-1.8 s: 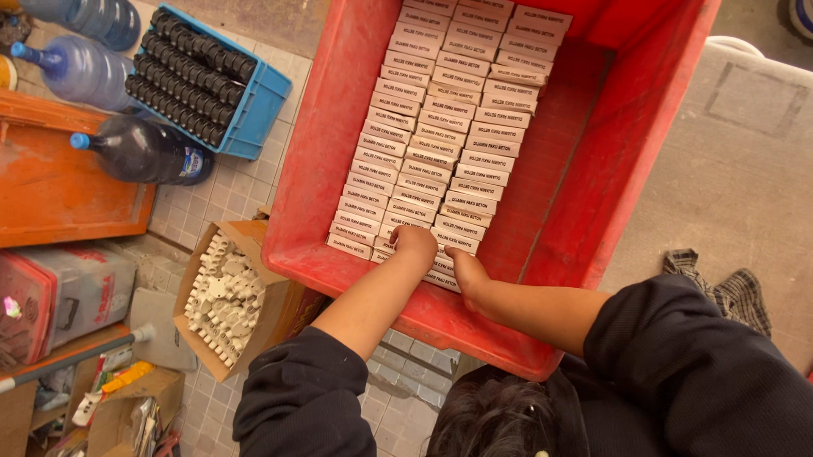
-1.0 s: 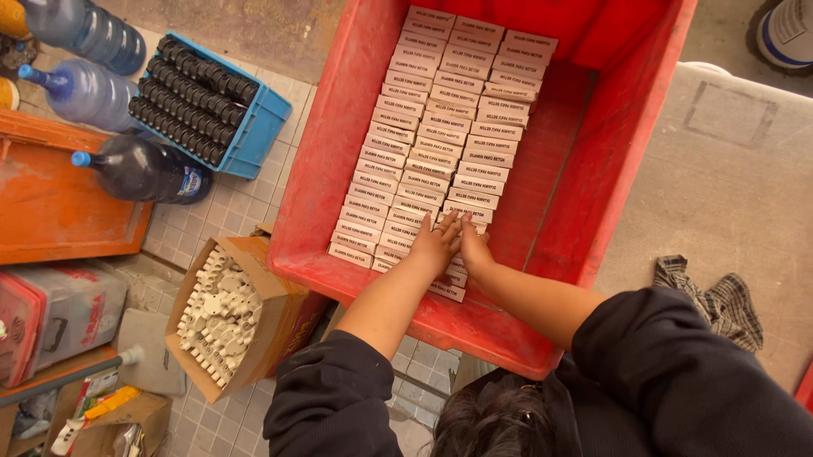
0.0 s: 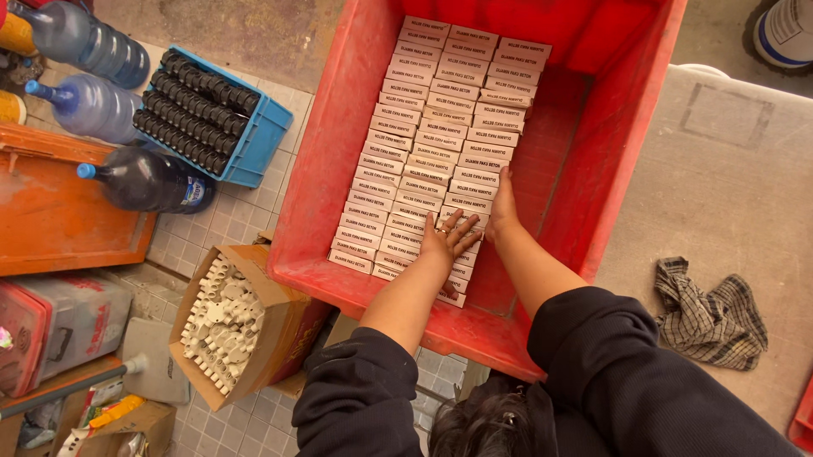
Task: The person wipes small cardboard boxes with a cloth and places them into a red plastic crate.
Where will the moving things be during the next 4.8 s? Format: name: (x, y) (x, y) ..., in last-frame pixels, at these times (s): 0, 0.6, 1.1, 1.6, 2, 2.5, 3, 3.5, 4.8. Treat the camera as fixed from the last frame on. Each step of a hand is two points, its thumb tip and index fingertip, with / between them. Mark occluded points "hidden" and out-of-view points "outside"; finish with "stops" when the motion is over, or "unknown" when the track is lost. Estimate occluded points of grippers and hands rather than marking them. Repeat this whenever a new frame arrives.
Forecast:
small white printed cardboard box: hidden hidden hidden outside outside outside (632, 313) (619, 312) (617, 309)
dark plaid cloth: (709, 317) (709, 317) (709, 317) (709, 317) (709, 317) (709, 317) (709, 317) (740, 342) (726, 345)
left hand: (438, 264)/(481, 233) (463, 262)/(477, 216) outside outside outside outside (632, 351)/(632, 283) (600, 339)/(614, 278) (599, 346)/(603, 272)
right hand: (507, 167)/(510, 176) (511, 169)/(492, 168) outside outside outside outside (637, 325)/(637, 307) (665, 313)/(655, 287) (583, 338)/(592, 296)

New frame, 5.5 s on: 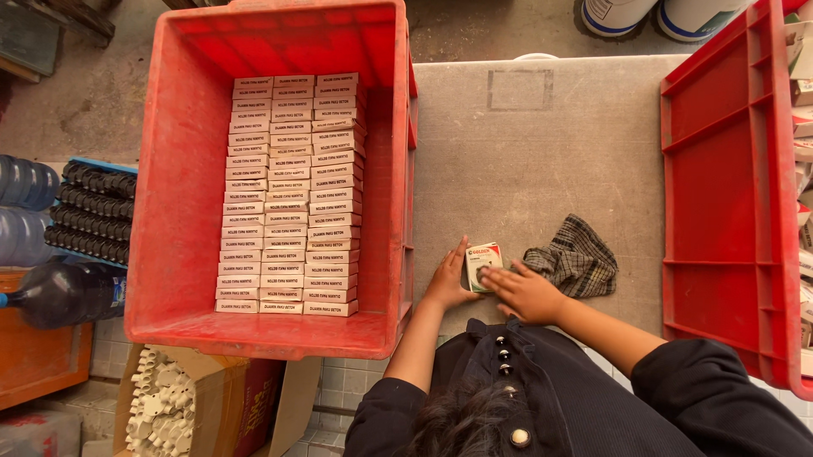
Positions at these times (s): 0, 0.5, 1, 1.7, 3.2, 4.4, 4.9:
small white printed cardboard box: (484, 267) (481, 267) (483, 264) (486, 265) (474, 260) (498, 255) (472, 263)
left hand: (478, 298)/(464, 236) (480, 300)/(466, 236) (478, 297)/(467, 237) (481, 298)/(467, 238) (482, 293)/(457, 226) (493, 291)/(496, 226) (470, 294)/(466, 230)
right hand: (495, 307)/(480, 279) (487, 288)/(486, 252) (478, 300)/(466, 270) (512, 306)/(485, 287) (499, 311)/(477, 285) (506, 294)/(495, 270) (478, 281)/(468, 254)

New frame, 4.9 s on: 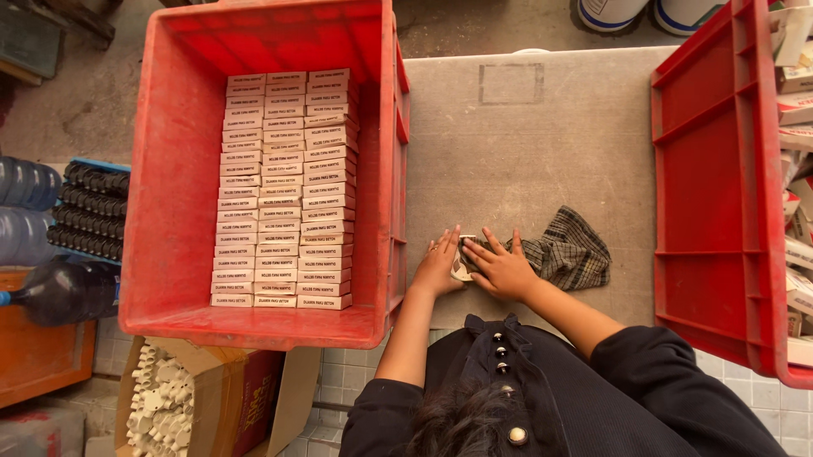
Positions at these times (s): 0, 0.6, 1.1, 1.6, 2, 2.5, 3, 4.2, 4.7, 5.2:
left hand: (463, 288)/(458, 225) (460, 289)/(447, 229) (458, 289)/(445, 229) (458, 289)/(446, 231) (461, 291)/(448, 231) (468, 286)/(452, 218) (477, 287)/(466, 214) (478, 284)/(461, 213) (475, 285)/(452, 217) (465, 298)/(437, 236)
right hand: (471, 276)/(461, 249) (470, 297)/(454, 274) (467, 303)/(451, 280) (470, 304)/(453, 280) (467, 300)/(452, 277) (493, 275)/(473, 262) (496, 235)/(480, 218) (479, 279)/(463, 253) (470, 276)/(455, 253) (503, 281)/(503, 268)

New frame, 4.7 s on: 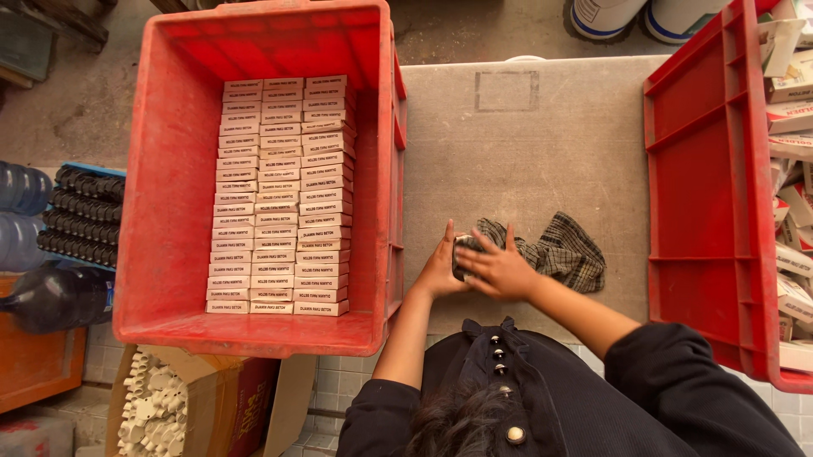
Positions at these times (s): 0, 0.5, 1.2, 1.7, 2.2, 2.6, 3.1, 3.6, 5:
small white printed cardboard box: (466, 255) (456, 266) (469, 250) (367, 201) (326, 136) (362, 91) (349, 72) (369, 82) (375, 88)
left hand: (472, 289)/(449, 222) (462, 303)/(434, 241) (490, 279)/(445, 222) (399, 262)/(325, 197) (329, 156)/(310, 128) (341, 114)/(340, 80) (357, 98)/(340, 76) (359, 101)/(351, 79) (346, 114)/(364, 94)
right hand: (467, 280)/(452, 258) (500, 286)/(500, 273) (514, 253)/(511, 250) (441, 226)/(427, 185) (355, 126)/(379, 134) (369, 99)/(397, 96) (356, 83)/(379, 66) (370, 86)/(401, 88) (392, 81)/(393, 86)

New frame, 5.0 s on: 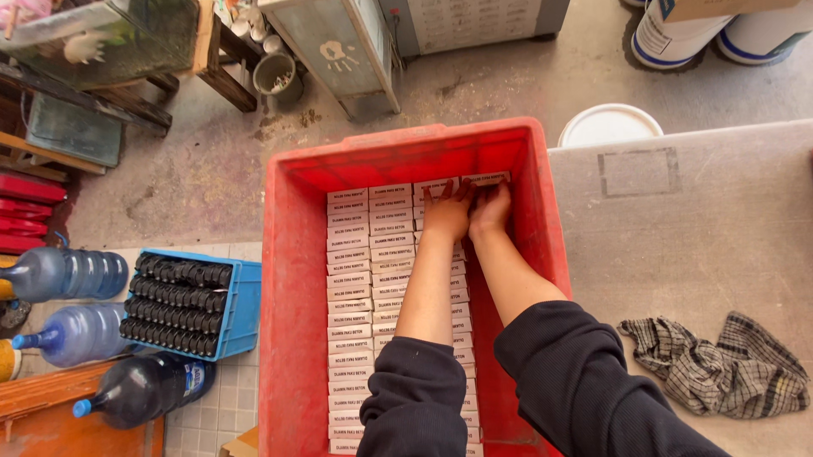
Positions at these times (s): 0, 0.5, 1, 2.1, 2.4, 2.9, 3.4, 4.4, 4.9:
small white printed cardboard box: (486, 180) (488, 178) (503, 184) stops
small white printed cardboard box: hidden hidden hidden outside outside outside (653, 380) (674, 407) (679, 401)
dark plaid cloth: (718, 366) (718, 366) (718, 366) (718, 366) (718, 366) (718, 366) (718, 366) (793, 379) (799, 383)
left hand: (458, 212)/(474, 187) (468, 219)/(478, 184) (490, 219)/(489, 175) outside outside outside (667, 416)/(612, 369) (674, 431)/(646, 364) (673, 432)/(637, 360)
right hand: (507, 173)/(499, 171) (477, 189)/(502, 171) (458, 178)/(477, 151) outside outside outside (658, 355)/(646, 342) (663, 415)/(645, 372) (669, 430)/(646, 391)

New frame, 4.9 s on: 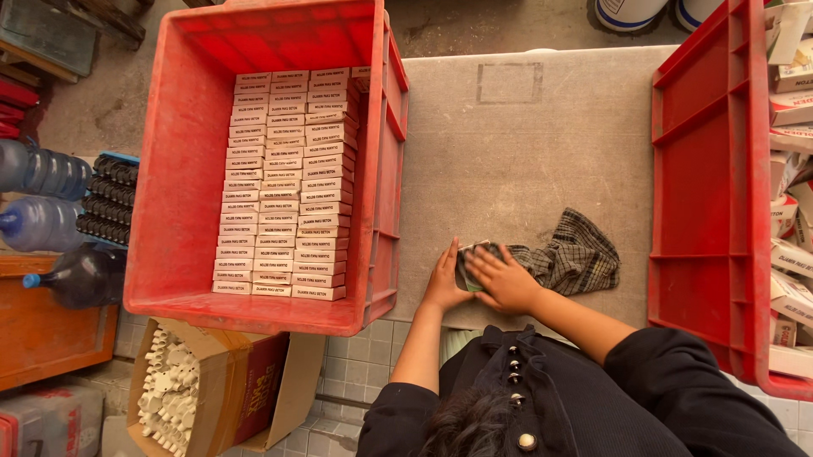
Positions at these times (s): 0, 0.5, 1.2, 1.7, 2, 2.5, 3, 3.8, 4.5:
right hand: (473, 295)/(463, 265) (475, 299)/(459, 274) (493, 301)/(474, 283) (491, 312)/(470, 291) (474, 297)/(467, 265) (482, 314)/(469, 288) (481, 303)/(466, 277) (475, 286)/(480, 251) (490, 319)/(479, 290)

